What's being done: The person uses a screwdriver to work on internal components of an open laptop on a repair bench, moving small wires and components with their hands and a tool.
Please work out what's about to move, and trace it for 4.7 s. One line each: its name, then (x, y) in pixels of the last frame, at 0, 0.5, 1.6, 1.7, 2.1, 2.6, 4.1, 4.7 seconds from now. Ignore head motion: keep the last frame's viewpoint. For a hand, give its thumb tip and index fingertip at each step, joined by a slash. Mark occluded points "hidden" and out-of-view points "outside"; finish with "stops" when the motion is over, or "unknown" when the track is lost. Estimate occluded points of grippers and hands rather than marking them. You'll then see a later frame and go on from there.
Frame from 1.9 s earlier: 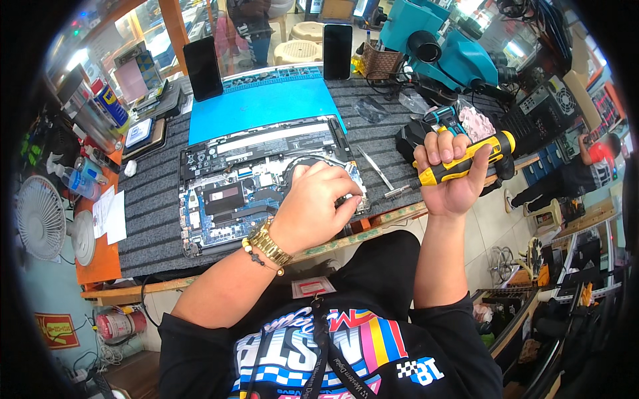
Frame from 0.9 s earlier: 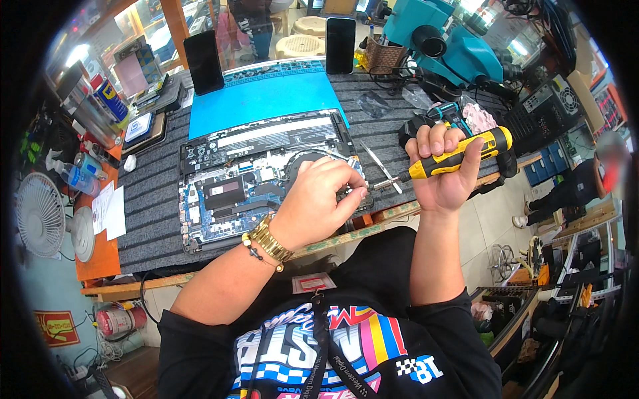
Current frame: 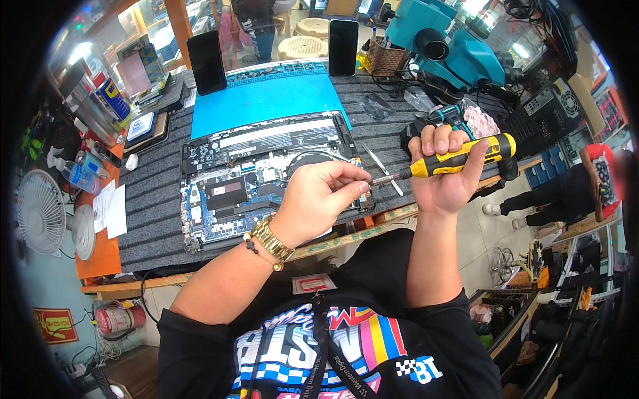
yellow and black electric screwdriver: (456, 159) (460, 158) (457, 163) (458, 164) (445, 172) (432, 166) (448, 162) (433, 162)
left hand: (362, 188)/(364, 180) (362, 186)/(365, 181) (362, 192)/(363, 180) (361, 191)/(364, 176) (353, 183)/(357, 167) stops
right hand: (489, 145)/(455, 151) (496, 146)/(459, 149) (482, 153)/(446, 156) (480, 153)/(446, 157) (432, 166)/(420, 167) (399, 176)/(397, 164) (449, 159)/(426, 149) (413, 168)/(405, 152)

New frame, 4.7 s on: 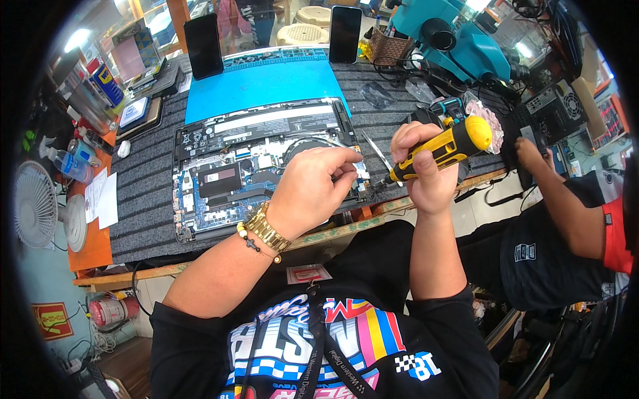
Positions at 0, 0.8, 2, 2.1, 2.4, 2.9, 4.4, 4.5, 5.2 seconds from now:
yellow and black electric screwdriver: (437, 153) (430, 147) (427, 150) (427, 150) (428, 150) (461, 146) (460, 133) (448, 115) (357, 84)
left hand: (352, 174)/(358, 159) (352, 175)/(357, 159) (354, 175)/(356, 160) (353, 175)/(356, 160) (353, 175)/(356, 161) (350, 172)/(356, 159) (357, 169)/(359, 160) (353, 158)/(356, 150) (259, 84)/(274, 77)
right hand: (416, 158)/(407, 142) (392, 156)/(395, 140) (400, 158)/(393, 142) unknown

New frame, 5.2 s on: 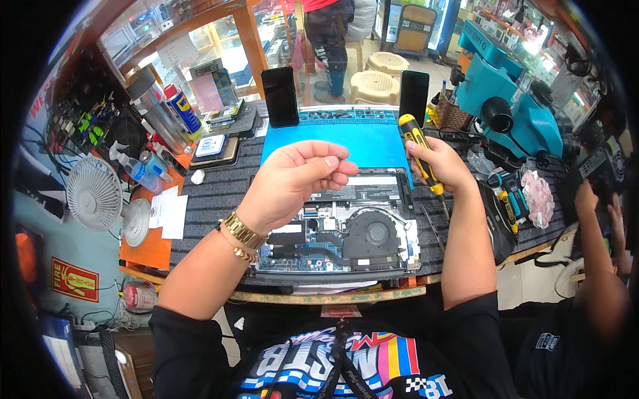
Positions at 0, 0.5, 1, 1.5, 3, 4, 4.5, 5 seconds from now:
yellow and black electric screwdriver: (421, 157) (423, 167) (419, 170) stops
left hand: (332, 160)/(346, 153) (342, 136)/(356, 134) (340, 128)/(352, 127) (343, 108)/(345, 108) (360, 117)/(367, 115) (360, 116)/(365, 114) (360, 118)/(368, 119) (365, 118)/(376, 117)
right hand: (408, 143)/(412, 156) (404, 162)/(415, 170) (402, 165)/(415, 175) stops

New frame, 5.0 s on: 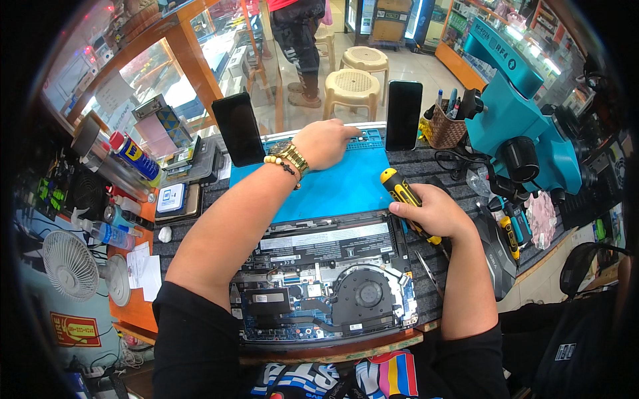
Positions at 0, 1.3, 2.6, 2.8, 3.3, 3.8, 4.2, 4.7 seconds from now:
yellow and black electric screwdriver: (411, 206) (411, 207) (413, 205) (415, 206) (411, 199) (425, 197) (438, 344) (481, 333)
black smartphone: (238, 129) (238, 129) (225, 139) (233, 138) (231, 135) (233, 130) stops
orange wooden desk drawer: (290, 359) (290, 359) (290, 359) (290, 359) (290, 359) (260, 350) (247, 344) (241, 377)
left hand: (344, 140)/(357, 136) (272, 98)/(271, 93) (217, 114)/(217, 102) (225, 112)/(229, 103) (216, 146)/(219, 118) (210, 366)/(207, 359) (238, 358)/(226, 346) (232, 379)/(222, 370)
right hand: (390, 208)/(404, 210) (390, 208)/(405, 212) (395, 206)/(410, 210) (394, 204)/(409, 209) (386, 195)/(398, 204) (404, 184)/(413, 194) (422, 354)/(429, 325) (474, 338)/(474, 321)

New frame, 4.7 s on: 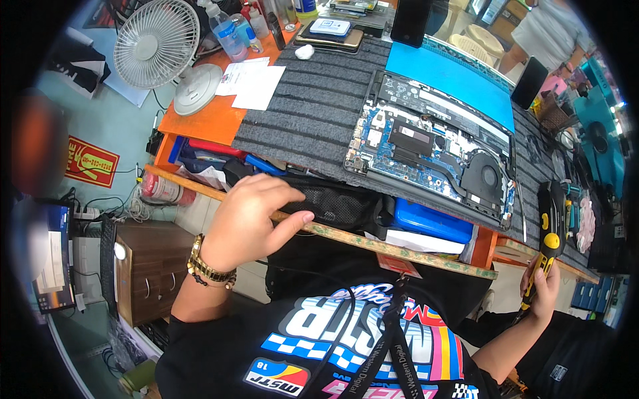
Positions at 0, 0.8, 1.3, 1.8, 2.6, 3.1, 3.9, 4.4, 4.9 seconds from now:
yellow and black electric screwdriver: (540, 271) (538, 147) (522, 141) (520, 143) (521, 143) hidden hidden (520, 142) (520, 142)
orange wooden desk drawer: (313, 227) (351, 221) (371, 206) stops
left hand: (309, 221)/(300, 206) (338, 200)/(337, 190) (388, 103)/(383, 97) (419, 50)/(423, 44) (418, 51)/(422, 47) (418, 50)/(422, 46) (429, 52)/(433, 49) stops
right hand: (539, 269)/(534, 263) (538, 127)/(530, 140) (520, 120)/(512, 136) (518, 127)/(512, 140) (518, 127)/(512, 140) unknown

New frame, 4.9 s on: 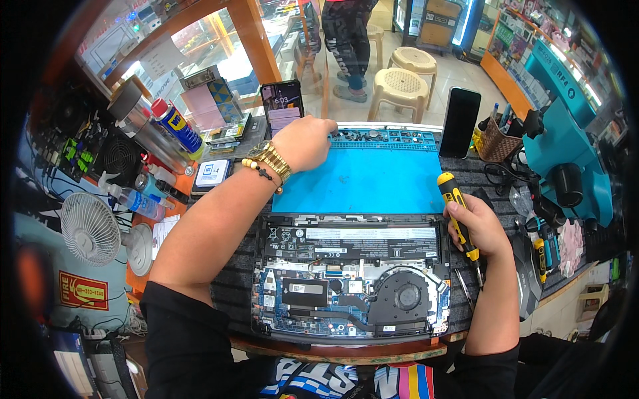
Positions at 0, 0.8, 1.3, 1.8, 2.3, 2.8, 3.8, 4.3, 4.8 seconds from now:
left hand: (324, 142)/(330, 136) (334, 139)/(335, 134) (338, 142)/(344, 136) (341, 143)/(350, 135) (342, 143)/(349, 135) (343, 144)/(352, 137) (345, 141)/(351, 134) (343, 138)/(348, 133) (346, 140)/(353, 135)

